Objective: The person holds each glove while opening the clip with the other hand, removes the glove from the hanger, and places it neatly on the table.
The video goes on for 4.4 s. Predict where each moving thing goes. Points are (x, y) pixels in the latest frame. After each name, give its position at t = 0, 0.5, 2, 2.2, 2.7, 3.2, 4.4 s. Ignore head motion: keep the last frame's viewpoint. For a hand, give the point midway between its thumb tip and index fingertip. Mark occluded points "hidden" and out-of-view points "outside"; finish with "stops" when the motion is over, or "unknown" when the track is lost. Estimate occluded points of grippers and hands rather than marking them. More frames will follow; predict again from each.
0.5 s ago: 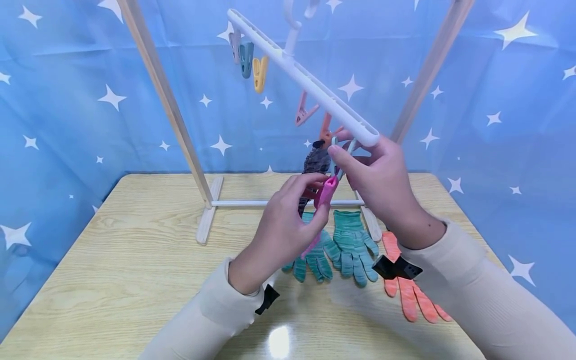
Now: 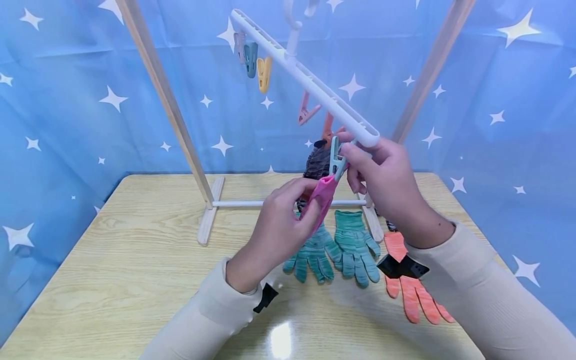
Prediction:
mint green clothespin: (337, 159) (337, 159) (332, 159) (329, 161) (331, 160) (332, 158) (350, 152)
right hand: (347, 141) (348, 141) (344, 149) (343, 149) (344, 147) (346, 146) (360, 132)

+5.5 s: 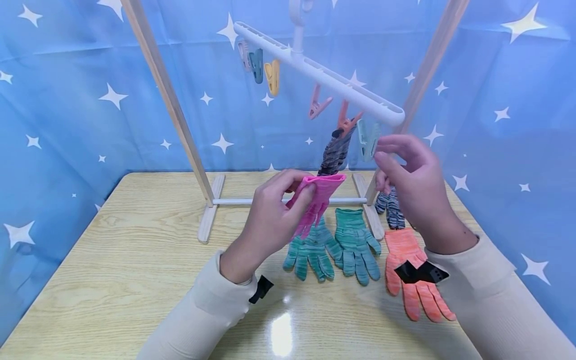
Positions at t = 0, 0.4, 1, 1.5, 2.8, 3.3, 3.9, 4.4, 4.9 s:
pink knit glove: (314, 204) (313, 205) (312, 204) (315, 205) (305, 219) (275, 232) (260, 239) (254, 240) (250, 243)
left hand: (324, 185) (323, 186) (324, 185) (325, 186) (312, 195) (285, 202) (268, 204) (263, 207) (258, 213)
right hand: (385, 149) (401, 152) (403, 154) (385, 159) (382, 165) stops

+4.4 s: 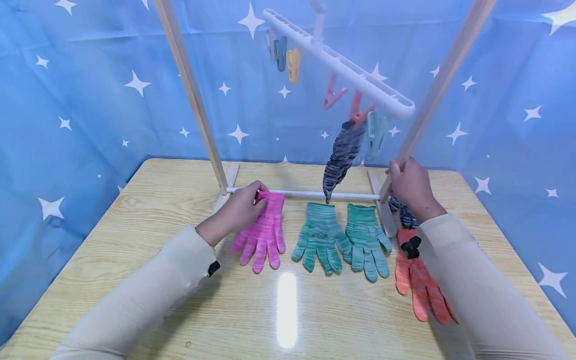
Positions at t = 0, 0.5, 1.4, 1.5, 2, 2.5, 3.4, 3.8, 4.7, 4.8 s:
pink knit glove: (264, 230) (261, 233) (263, 238) (263, 238) (265, 239) (265, 240) (274, 254) stops
black and gray striped glove: (343, 158) (343, 158) (343, 158) (343, 158) (343, 158) (343, 158) (343, 158) (343, 158) (343, 158) (354, 155)
left hand: (275, 199) (269, 205) (268, 214) (268, 213) (268, 214) (268, 212) (305, 184) (322, 172) (359, 141) (360, 140)

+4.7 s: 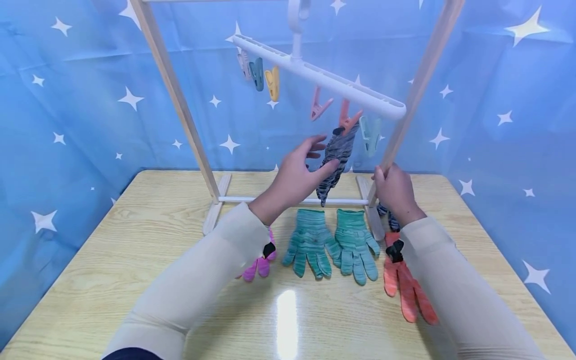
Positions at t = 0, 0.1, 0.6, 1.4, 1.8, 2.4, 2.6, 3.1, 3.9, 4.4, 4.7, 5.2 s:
black and gray striped glove: (336, 160) (336, 160) (332, 156) (321, 162) (310, 170) (305, 174) (307, 175) (310, 177) stops
white clip hanger: (308, 71) (308, 71) (308, 71) (301, 73) (299, 72) (292, 72) stops
orange clothespin: (347, 118) (347, 118) (347, 118) (347, 118) (347, 118) (347, 118) (347, 118) (347, 118) (347, 118) (347, 118) (306, 135) (307, 135)
left hand: (341, 147) (343, 147) (345, 151) (326, 164) (317, 166) (310, 170) (311, 173) (314, 176) stops
right hand: (384, 167) (384, 168) (383, 169) (383, 169) (383, 170) (383, 171) (383, 171) (386, 174) (362, 147) (333, 123) (324, 131) (319, 134)

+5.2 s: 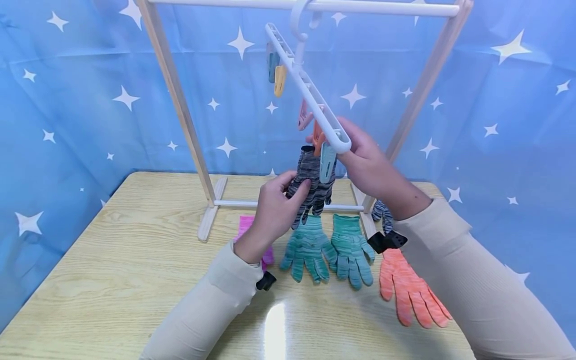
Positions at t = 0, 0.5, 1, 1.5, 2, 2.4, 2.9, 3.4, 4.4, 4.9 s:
white clip hanger: (301, 79) (301, 79) (302, 79) (303, 79) (304, 78) (305, 79) (313, 80) stops
orange clothespin: (319, 139) (318, 139) (318, 139) (321, 138) (323, 135) (325, 133) (338, 126) (342, 123) stops
right hand: (326, 139) (325, 131) (325, 129) (327, 127) (329, 127) (334, 116) (360, 118) (394, 135) (393, 150) (391, 163)

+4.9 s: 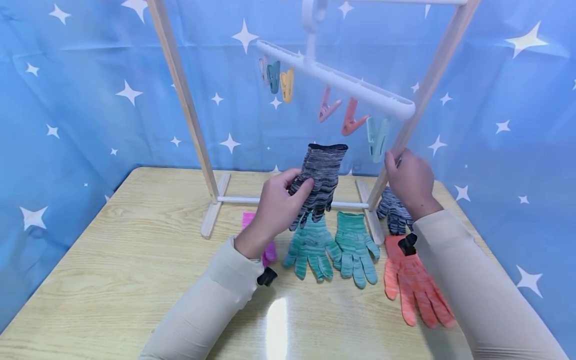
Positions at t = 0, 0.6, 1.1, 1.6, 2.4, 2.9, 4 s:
black and gray striped glove: (319, 182) (315, 181) (308, 178) (275, 183) (214, 203) (195, 217) (186, 240)
left hand: (321, 178) (318, 178) (309, 176) (276, 183) (215, 199) (198, 206) (189, 231)

